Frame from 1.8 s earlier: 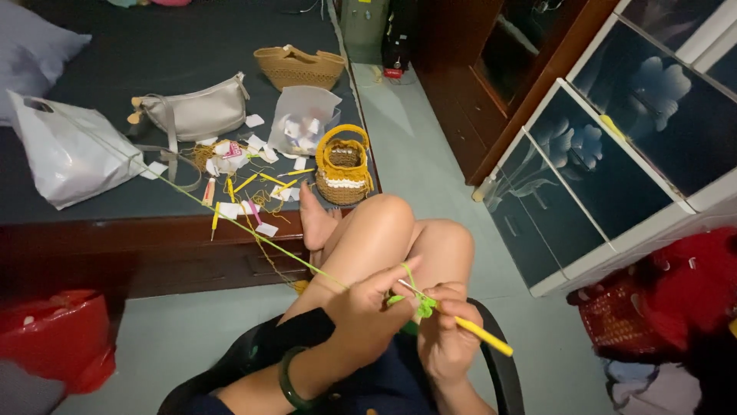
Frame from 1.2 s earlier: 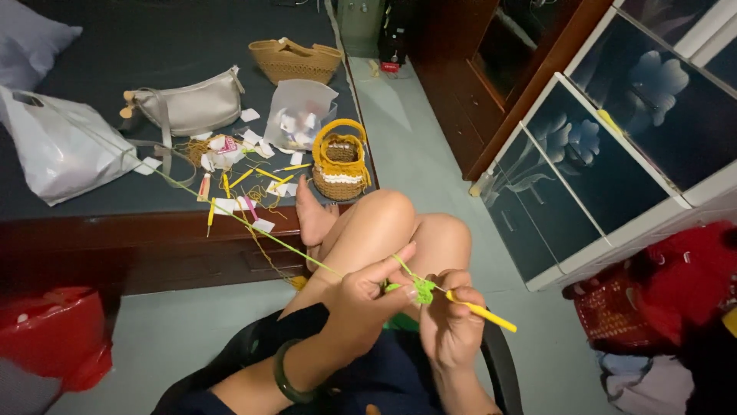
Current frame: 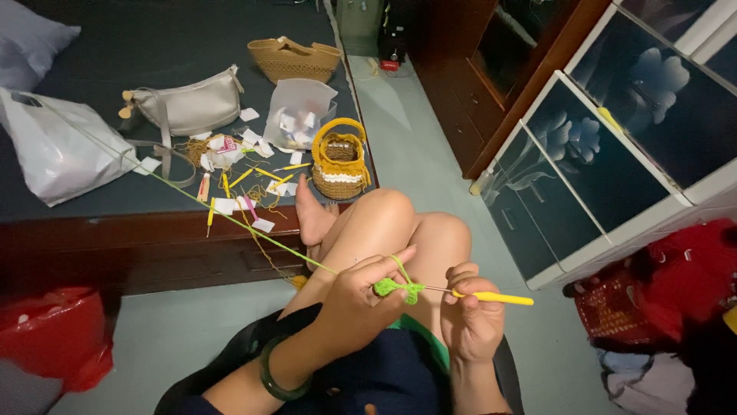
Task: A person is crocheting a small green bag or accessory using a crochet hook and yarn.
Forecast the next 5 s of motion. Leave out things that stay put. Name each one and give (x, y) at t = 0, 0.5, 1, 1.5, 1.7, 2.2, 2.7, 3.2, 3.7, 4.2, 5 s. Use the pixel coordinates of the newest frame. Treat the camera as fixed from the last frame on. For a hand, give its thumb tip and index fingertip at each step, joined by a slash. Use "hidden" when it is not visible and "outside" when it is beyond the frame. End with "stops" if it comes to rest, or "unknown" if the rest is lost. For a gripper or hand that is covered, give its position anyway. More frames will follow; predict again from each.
yellow-handled crochet hook: (478, 295) (478, 302) (477, 299) (477, 290) (475, 289) (470, 283) (465, 288) (461, 322) (458, 298) (450, 331) (465, 300)
small green crochet piece with its yarn: (397, 289) (394, 291) (394, 292) (395, 292) (392, 289) (394, 288) (390, 285) (397, 294) (408, 295) (415, 301) (394, 292)
left hand: (406, 289)/(414, 248) (400, 293)/(415, 252) (397, 297)/(417, 258) (399, 296)/(419, 263) (407, 297)/(417, 263) (411, 298)/(419, 268) (411, 294)/(414, 267) (420, 306)/(422, 277) (418, 303)/(422, 266) (427, 297)/(422, 309) (403, 295)/(412, 279)
right hand: (471, 297)/(455, 291) (466, 304)/(456, 306) (468, 299)/(457, 301) (478, 292)/(459, 288) (472, 290)/(455, 287) (472, 280)/(455, 283) (465, 287)/(453, 282) (443, 320)/(435, 311) (453, 301)/(442, 292) (436, 322)/(436, 318) (459, 303)/(449, 294)

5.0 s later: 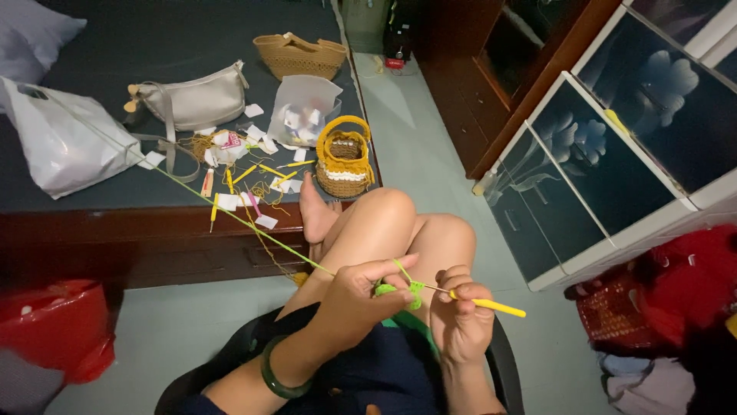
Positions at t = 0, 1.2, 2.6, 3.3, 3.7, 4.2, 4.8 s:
yellow-handled crochet hook: (472, 301) (479, 296) (474, 309) (473, 295) (456, 310) (473, 311) (474, 309)
small green crochet piece with its yarn: (401, 292) (391, 289) (407, 298) (426, 298) (409, 294) (420, 302) (405, 294)
left hand: (410, 294)/(419, 279) (403, 297)/(419, 270) (418, 303)/(428, 282) (412, 302)/(423, 283) (420, 284)/(424, 245) (430, 293)/(422, 246) (419, 288)/(411, 243)
right hand: (466, 304)/(457, 295) (473, 297)/(460, 293) (458, 308)/(453, 298) (468, 298)/(457, 287) (442, 306)/(438, 296) (466, 316)/(462, 305) (466, 311)/(461, 304)

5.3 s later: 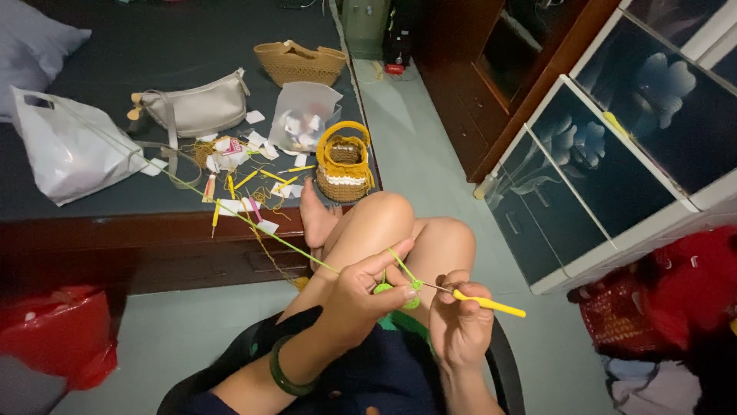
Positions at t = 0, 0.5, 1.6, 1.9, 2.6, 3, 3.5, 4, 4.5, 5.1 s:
yellow-handled crochet hook: (473, 300) (475, 305) (466, 305) (467, 298) (465, 300) (461, 322) (459, 303) (448, 278) (445, 278) (440, 340)
left hand: (414, 290)/(420, 270) (409, 290)/(409, 291) (426, 305)/(426, 258) (418, 297)/(424, 259) (412, 291)/(420, 256) (412, 293)/(415, 284) (417, 301)/(415, 255) (415, 291)/(418, 256) (419, 291)/(412, 291) (405, 300)/(411, 256)
right hand: (471, 302)/(459, 292) (467, 307)/(461, 298) (458, 308)/(448, 297) (463, 301)/(449, 291) (452, 299)/(444, 290) (441, 312)/(438, 303) (452, 305)/(442, 297) (456, 278)/(444, 278) (453, 278)/(442, 276) (425, 322)/(416, 319)

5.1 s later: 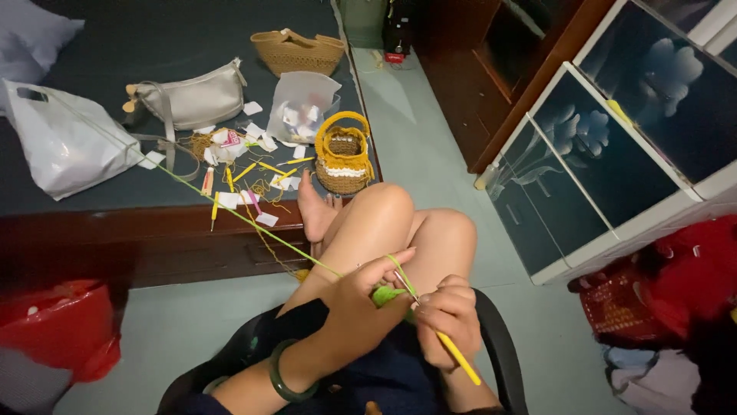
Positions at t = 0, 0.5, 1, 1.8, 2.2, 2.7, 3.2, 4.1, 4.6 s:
yellow-handled crochet hook: (441, 335) (460, 296) (457, 290) (468, 305) (469, 301) (471, 299) (476, 296) (481, 312) (483, 318)
small green crochet piece with its yarn: (388, 296) (399, 292) (400, 285) (410, 297) (408, 297) (407, 295) (388, 293) stops
left hand: (405, 295)/(412, 251) (413, 293)/(412, 289) (416, 286)/(417, 245) (426, 299)/(427, 256) (426, 299)/(428, 258) (423, 298)/(429, 266) (400, 289)/(415, 259) (397, 290)/(409, 275) (399, 287)/(412, 259)
right hand: (426, 317)/(416, 314) (447, 295)/(444, 284) (446, 288)/(442, 278) (454, 309)/(451, 306) (460, 307)/(455, 302) (464, 303)/(456, 296) (476, 301)/(460, 294) (473, 315)/(456, 309) (471, 322)/(456, 309)

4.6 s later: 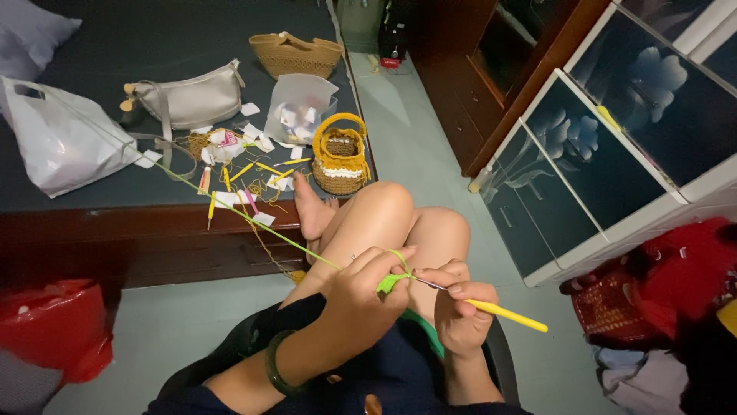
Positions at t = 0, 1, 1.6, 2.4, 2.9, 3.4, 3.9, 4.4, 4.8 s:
yellow-handled crochet hook: (479, 304) (440, 339) (429, 344) (441, 330) (454, 318) (470, 303) (471, 310) (470, 287) (464, 322)
left hand: (398, 276)/(411, 249) (391, 272)/(404, 247) (390, 273)/(401, 257) (393, 274)/(403, 245) (411, 276)/(414, 249) (416, 283)/(412, 241) (402, 276)/(407, 243) (398, 278)/(408, 248) (419, 295)/(424, 268)
right hand: (467, 308)/(453, 296) (419, 323)/(422, 309) (416, 322)/(415, 311) (418, 318)/(420, 302) (439, 314)/(438, 300) (460, 307)/(452, 293) (460, 309)/(450, 297) (475, 289)/(455, 280) (450, 324)/(443, 313)

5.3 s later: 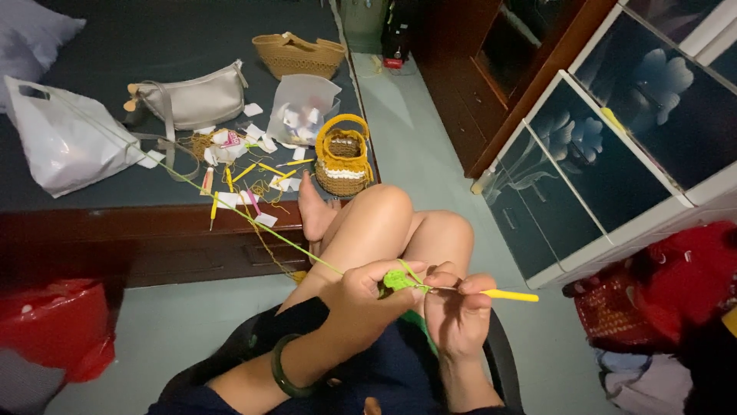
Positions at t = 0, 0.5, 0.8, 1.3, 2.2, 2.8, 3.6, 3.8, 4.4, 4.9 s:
yellow-handled crochet hook: (481, 293) (489, 303) (483, 311) (425, 349) (445, 347) (452, 339) (472, 300) (473, 300) (474, 289) (471, 311)
small green crochet piece with its yarn: (400, 281) (398, 287) (396, 289) (392, 277) (400, 279) (405, 284) (393, 266) (390, 263) (395, 270) (405, 289)
left hand: (418, 291)/(422, 267) (407, 287)/(418, 266) (406, 284)/(417, 267) (391, 281)/(405, 251) (400, 280)/(415, 257) (413, 286)/(416, 274) (409, 280)/(409, 243) (404, 278)/(410, 247) (408, 283)/(416, 264) (424, 300)/(425, 304)
right hand: (484, 300)/(461, 292) (482, 305)/(461, 295) (469, 313)/(453, 301) (405, 326)/(405, 315) (427, 330)/(424, 314) (433, 324)/(433, 311) (461, 299)/(454, 288) (461, 300)/(453, 290) (471, 291)/(454, 281) (457, 312)/(445, 300)

